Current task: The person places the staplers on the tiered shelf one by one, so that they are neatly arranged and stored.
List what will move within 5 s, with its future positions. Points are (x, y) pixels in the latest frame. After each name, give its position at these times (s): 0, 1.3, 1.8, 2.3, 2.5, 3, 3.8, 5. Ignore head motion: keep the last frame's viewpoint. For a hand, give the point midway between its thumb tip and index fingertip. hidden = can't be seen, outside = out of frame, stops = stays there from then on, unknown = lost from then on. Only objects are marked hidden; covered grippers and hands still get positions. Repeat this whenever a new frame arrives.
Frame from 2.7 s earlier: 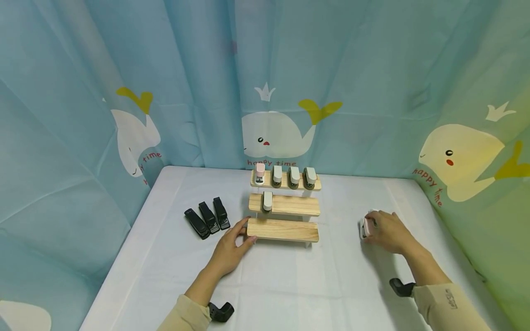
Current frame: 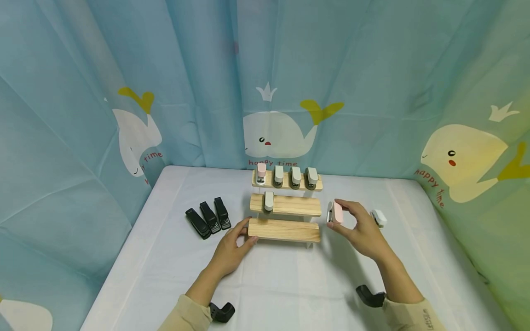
pink mini stapler: (335, 212) (312, 210) (304, 208) (297, 207) (294, 206) (289, 204) (286, 202) (286, 201)
right hand: (342, 212) (319, 210) (311, 208) (303, 207) (300, 206) (295, 205) (292, 203) (291, 201)

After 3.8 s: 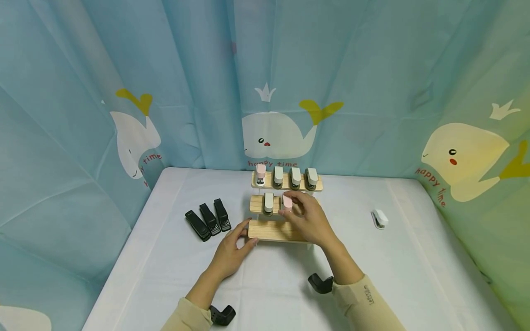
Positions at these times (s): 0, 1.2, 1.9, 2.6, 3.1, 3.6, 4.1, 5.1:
right hand: (292, 204) (291, 202) (292, 204) (310, 208) (324, 207) (335, 210) (349, 214) (380, 211)

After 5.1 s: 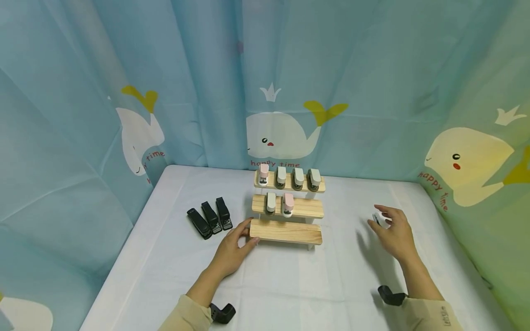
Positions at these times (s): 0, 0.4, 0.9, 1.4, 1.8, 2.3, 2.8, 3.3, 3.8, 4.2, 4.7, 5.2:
white mini stapler: (382, 220) (382, 220) (381, 218) (380, 218) (380, 219) (380, 219) (380, 219) (378, 222) (373, 224) (365, 223) (357, 220) (352, 218)
right hand: (382, 214) (389, 214) (392, 215) (392, 216) (389, 216) (388, 218) (387, 219) (386, 220) (380, 222) (372, 221) (364, 219) (358, 216)

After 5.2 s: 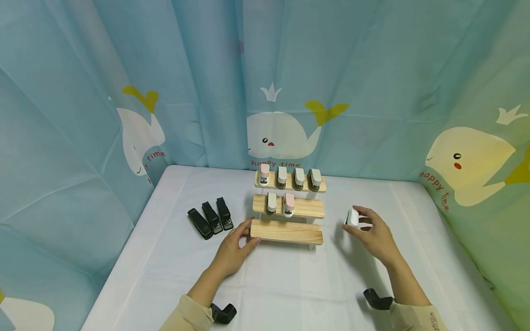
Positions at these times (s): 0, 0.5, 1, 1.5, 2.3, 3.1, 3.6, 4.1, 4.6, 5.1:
white mini stapler: (353, 218) (344, 215) (333, 212) (321, 210) (308, 206) stops
right hand: (359, 216) (351, 213) (339, 211) (327, 209) (313, 205) stops

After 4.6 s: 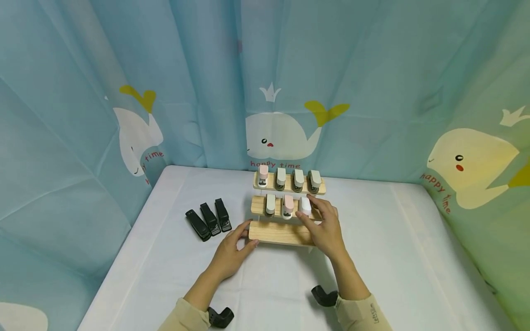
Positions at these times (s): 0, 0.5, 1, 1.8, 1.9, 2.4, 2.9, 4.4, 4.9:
right hand: (313, 204) (313, 205) (314, 206) (325, 211) (328, 212) (331, 221) (329, 231) (324, 237) (325, 237)

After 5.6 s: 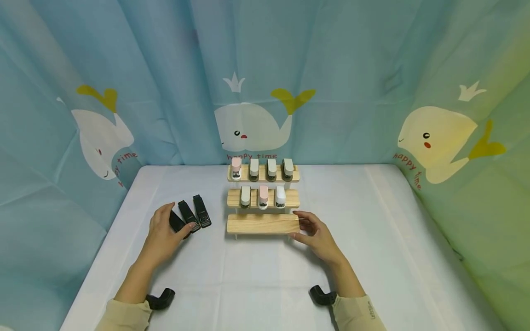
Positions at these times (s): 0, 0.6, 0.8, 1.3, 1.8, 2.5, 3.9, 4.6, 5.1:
large black stapler: (176, 222) (176, 222) (174, 222) (171, 222) (174, 215) (205, 217) (235, 230) (243, 232) (243, 231)
left hand: (193, 213) (187, 217) (187, 219) (185, 218) (187, 211) (218, 215) (252, 229) (259, 231) (258, 229)

